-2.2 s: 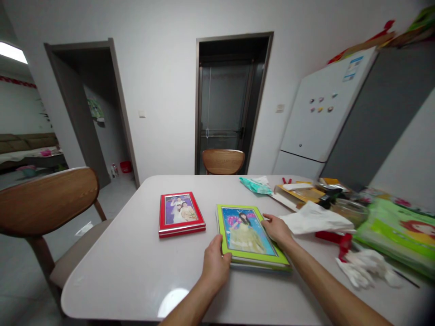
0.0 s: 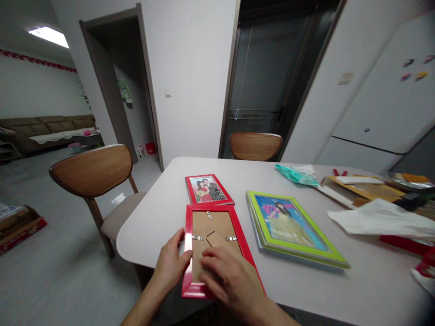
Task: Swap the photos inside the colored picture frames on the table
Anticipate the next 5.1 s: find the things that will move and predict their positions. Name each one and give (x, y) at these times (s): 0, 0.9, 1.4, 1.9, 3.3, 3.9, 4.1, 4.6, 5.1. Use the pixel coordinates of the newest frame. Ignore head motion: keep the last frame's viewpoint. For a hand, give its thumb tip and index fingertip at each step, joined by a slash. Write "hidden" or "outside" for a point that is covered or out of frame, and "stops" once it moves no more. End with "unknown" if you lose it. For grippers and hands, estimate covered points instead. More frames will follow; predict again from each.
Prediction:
larger red picture frame: (216, 249) (217, 256) (216, 255) (217, 255) (222, 261) (222, 254) (227, 256) (223, 250) (223, 254)
larger brown backing board: (216, 243) (217, 253) (214, 253) (215, 253) (181, 240) (160, 243) (153, 244) stops
purple wedding photo with cream back: hidden hidden hidden hidden (222, 252) (222, 251) (226, 249) (190, 237) (183, 251)
left hand: (189, 250)/(188, 228) (192, 248)/(191, 227) (192, 249)/(191, 227) (191, 249)/(191, 226) (166, 228)/(164, 219) (149, 239)/(148, 224) (178, 248)/(177, 226) (181, 254)/(177, 227) (160, 271)/(157, 250)
right hand: (208, 273)/(200, 262) (222, 240)/(216, 239) (202, 234)/(201, 239) (210, 226)/(205, 219) (224, 244)/(219, 231) (245, 245)/(240, 225) (246, 235)/(246, 217) (244, 232)/(245, 211) (242, 239)/(239, 237)

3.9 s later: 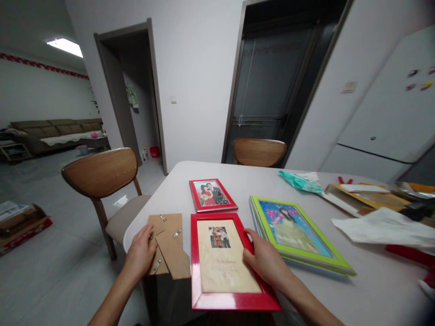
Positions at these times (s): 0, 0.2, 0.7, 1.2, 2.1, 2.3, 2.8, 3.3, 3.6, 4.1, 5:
purple wedding photo with cream back: (225, 254) (230, 251) (195, 238) (187, 252) (183, 243) (185, 221) (232, 252) (226, 248) (225, 247) (222, 248) (219, 249)
left hand: (154, 240)/(154, 225) (183, 248)/(182, 228) (187, 253)/(183, 227) (165, 270)/(163, 250) (178, 268)/(191, 248) (173, 240)/(176, 228) (205, 262)/(199, 240) (219, 312)/(212, 258) (217, 317)/(213, 260) (217, 310)/(224, 282) (159, 279)/(165, 252)
right hand: (248, 248)/(243, 229) (249, 238)/(249, 221) (247, 235)/(248, 215) (245, 243)/(242, 241) (226, 250)/(220, 236) (218, 244)/(212, 235) (244, 233)/(236, 223) (236, 228)/(224, 220) (234, 226)/(227, 226) (230, 228)/(233, 227) (203, 253)/(199, 245)

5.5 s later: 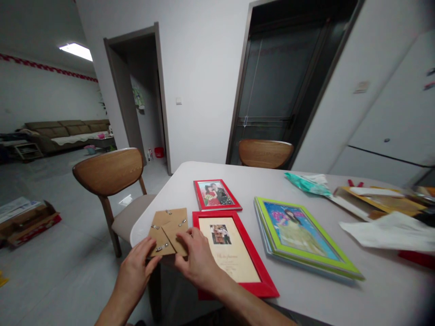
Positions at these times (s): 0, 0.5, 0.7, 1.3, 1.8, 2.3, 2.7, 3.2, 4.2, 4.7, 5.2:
larger red picture frame: (226, 251) (226, 251) (226, 251) (222, 246) (221, 248) (221, 247) (221, 248) (220, 247) (222, 244) (262, 221) (305, 223)
larger brown backing board: (169, 234) (227, 245) (226, 244) (222, 245) (221, 246) (220, 242) (220, 244) (219, 243) (222, 240) (236, 214) hidden
purple wedding photo with cream back: (226, 248) hidden hidden hidden hidden hidden hidden hidden hidden (263, 219) (304, 222)
left hand: (158, 254)/(157, 241) (220, 283)/(223, 265) (217, 281)/(220, 269) (221, 305)/(218, 278) (218, 306)/(214, 278) (215, 303)/(213, 281) (213, 303)/(212, 285) (215, 304)/(212, 285) (212, 289)/(211, 273) (253, 244)/(221, 210) (287, 241)/(276, 218)
right hand: (181, 257)/(178, 237) (258, 280)/(246, 257) (250, 282)/(240, 260) (239, 243)/(232, 235) (238, 251)/(230, 243) (230, 285)/(218, 281) (216, 250)/(207, 246) (206, 242)/(202, 245) (248, 213)/(243, 209) (274, 221)/(272, 209) (319, 214)/(313, 207)

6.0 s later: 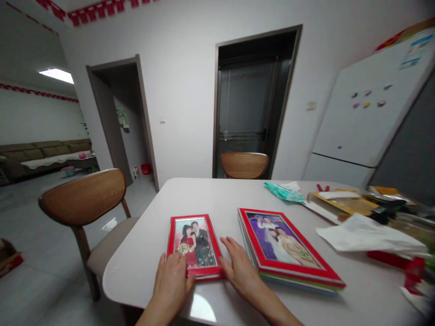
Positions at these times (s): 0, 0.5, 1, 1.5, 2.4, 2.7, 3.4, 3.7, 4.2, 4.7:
smaller red picture frame: (194, 244) (193, 260) (190, 256) (197, 261) (199, 263) (199, 263) (200, 264) (199, 263) (197, 263) (203, 269)
smaller brown backing board: hidden hidden (189, 256) (196, 261) (198, 262) (197, 262) (197, 263) (198, 262) (196, 261) (177, 254)
couple photo with white back: (194, 242) (193, 255) hidden hidden hidden hidden hidden hidden hidden hidden
left hand: (194, 275)/(193, 260) (200, 309)/(209, 283) (169, 295)/(161, 268) (177, 306)/(177, 278) (185, 312)/(187, 301) (186, 311)/(187, 301) (185, 311)/(187, 302) (186, 310)/(189, 300) (185, 313)/(188, 301) (164, 260)/(158, 246)
right hand: (222, 258)/(220, 239) (225, 255)/(223, 239) (198, 279)/(194, 262) (205, 284)/(199, 270) (216, 252)/(211, 255) (202, 252)/(198, 254) (194, 236)/(196, 236) (194, 235)/(193, 232) (204, 276)/(202, 261) (193, 261)/(191, 248)

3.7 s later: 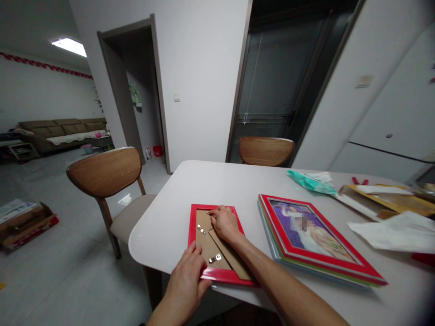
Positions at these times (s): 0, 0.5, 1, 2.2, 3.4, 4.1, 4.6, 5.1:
smaller red picture frame: (218, 241) (217, 240) (226, 247) (226, 240) (233, 246) stops
smaller brown backing board: (217, 240) (216, 238) (199, 231) (166, 236) stops
couple photo with white back: hidden hidden hidden (225, 226) (208, 222) (240, 243) (235, 241) (228, 242)
left hand: (207, 280)/(209, 271) (206, 282)/(209, 273) (186, 235)/(179, 222) (207, 248)/(209, 223) (192, 249)/(198, 226) (210, 258)/(210, 236) (220, 277)/(221, 256) (222, 275)/(222, 255)
right hand: (212, 215)/(210, 212) (223, 253)/(221, 240) (216, 238)/(212, 227) (241, 229)/(243, 211) (210, 222)/(209, 204) (251, 227)/(245, 214) (245, 229)/(239, 218) (234, 232)/(236, 217)

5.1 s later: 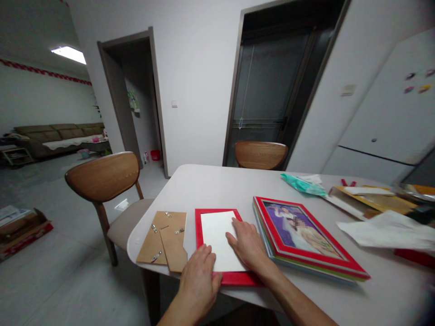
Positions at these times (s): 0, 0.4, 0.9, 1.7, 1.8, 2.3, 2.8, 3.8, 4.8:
smaller brown backing board: (164, 238) (164, 238) (163, 240) (228, 233) (228, 231) (245, 210) (228, 231) (227, 231) (219, 236)
couple photo with white back: (223, 240) (220, 245) (225, 250) (225, 250) (225, 250) (225, 250) hidden hidden hidden
white padding sheet: hidden hidden (181, 224) (179, 242) (173, 244) (213, 235) (215, 247) (212, 247) hidden
left hand: (219, 274)/(219, 256) (187, 273)/(191, 247) (152, 265)/(153, 249) (200, 278)/(193, 246) (184, 283)/(185, 253) (204, 256)/(217, 245) (223, 273)/(221, 243) (206, 276)/(199, 241) (210, 275)/(213, 264)
right hand: (230, 233)/(233, 219) (226, 235)/(225, 223) (173, 260)/(169, 242) (252, 253)/(243, 240) (253, 251)/(246, 239) (273, 235)/(264, 224) (254, 251)/(248, 240) (250, 254)/(247, 239) (235, 253)/(230, 243)

